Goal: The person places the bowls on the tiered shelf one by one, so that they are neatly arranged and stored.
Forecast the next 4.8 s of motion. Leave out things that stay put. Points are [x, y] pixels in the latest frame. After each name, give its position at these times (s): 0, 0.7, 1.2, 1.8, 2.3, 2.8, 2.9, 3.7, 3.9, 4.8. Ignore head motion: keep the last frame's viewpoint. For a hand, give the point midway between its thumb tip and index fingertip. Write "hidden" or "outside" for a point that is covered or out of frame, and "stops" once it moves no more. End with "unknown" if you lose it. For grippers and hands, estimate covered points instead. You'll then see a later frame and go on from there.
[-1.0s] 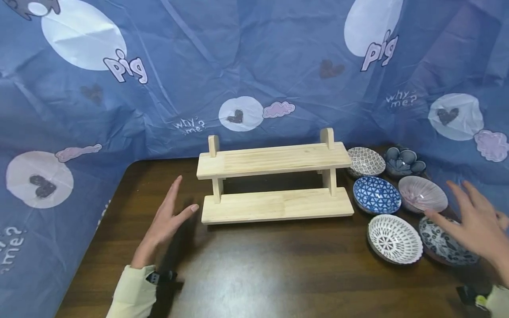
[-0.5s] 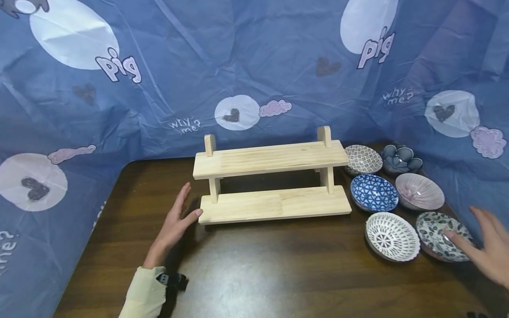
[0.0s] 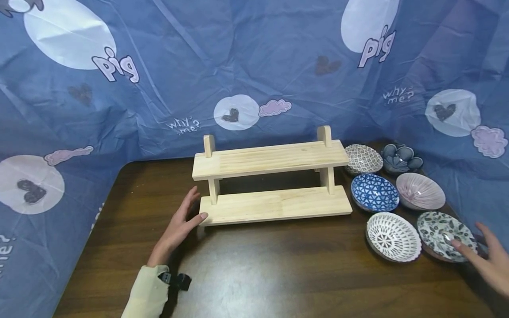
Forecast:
green leaf-patterned bowl: [446, 237] [446, 237] [446, 237] [447, 237] [448, 237] [454, 236] [455, 235] [446, 220] [440, 215] [410, 196]
right hand: [456, 225] [445, 229] [449, 232] [456, 234] [458, 235] [464, 234] [465, 233] [457, 217] [452, 211] [421, 191]

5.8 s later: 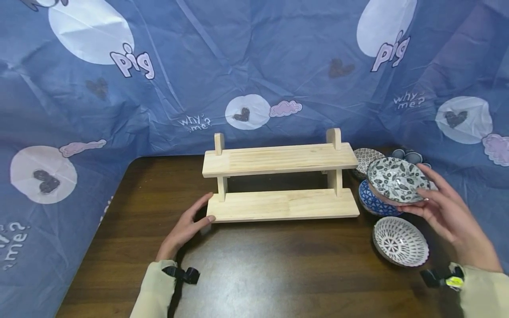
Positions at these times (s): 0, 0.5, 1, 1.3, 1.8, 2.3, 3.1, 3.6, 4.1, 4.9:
green leaf-patterned bowl: [398, 181] [387, 172] [374, 164] [368, 161] [355, 156] [343, 153] [317, 148] [302, 147] [287, 147] [260, 148]
right hand: [408, 176] [397, 167] [384, 160] [378, 156] [364, 150] [351, 146] [326, 140] [312, 139] [298, 139] [273, 140]

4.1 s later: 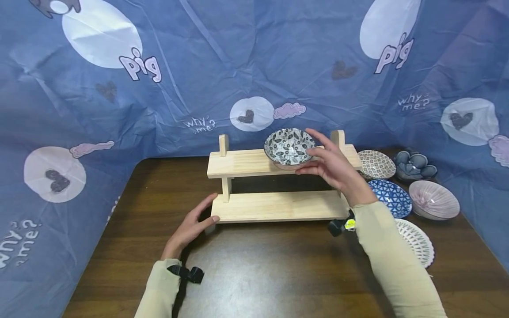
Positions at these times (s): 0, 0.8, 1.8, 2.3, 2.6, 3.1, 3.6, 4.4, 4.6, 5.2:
green leaf-patterned bowl: [290, 148] [264, 149] [247, 150] stops
right hand: [301, 140] [277, 141] [260, 142] [256, 143] [257, 142] [258, 140] [264, 141] [280, 143] [284, 143] [298, 147]

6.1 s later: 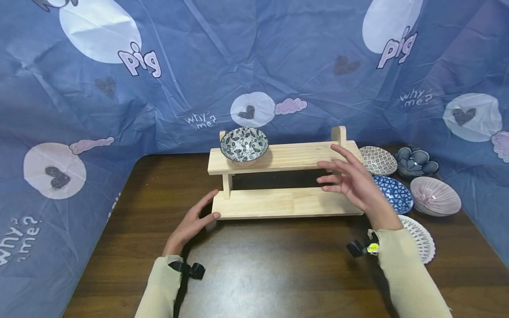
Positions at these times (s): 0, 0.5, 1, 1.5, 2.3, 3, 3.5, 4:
right hand: [327, 152] [343, 160] [367, 171] [385, 184] [412, 206] [439, 227] [457, 237] [459, 250]

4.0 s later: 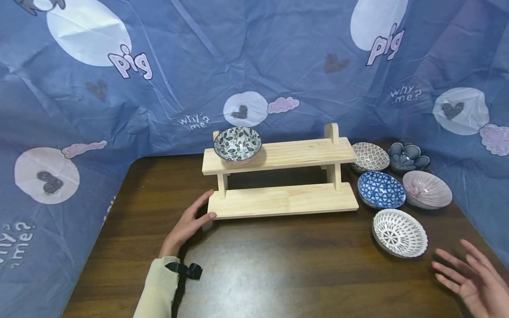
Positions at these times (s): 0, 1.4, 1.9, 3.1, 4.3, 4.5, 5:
white bowl with dark radial dashes: [399, 233] [399, 233] [401, 232] [398, 230] [404, 221] [404, 218] [397, 207]
right hand: [451, 242] [416, 230] [406, 227] [407, 226] [416, 218] [415, 215] [409, 204]

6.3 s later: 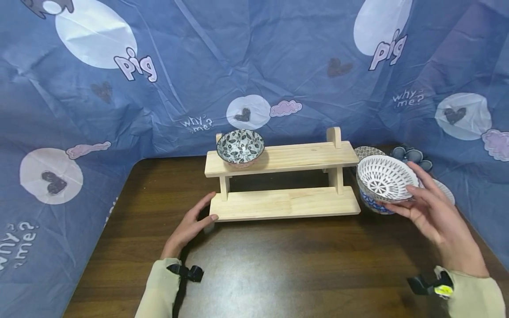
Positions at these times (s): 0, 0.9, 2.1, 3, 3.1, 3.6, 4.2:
white bowl with dark radial dashes: [387, 179] [364, 159] [329, 148] [304, 143] [302, 143] [296, 142] [292, 145]
right hand: [398, 175] [374, 152] [340, 139] [315, 135] [314, 135] [306, 136] [303, 138]

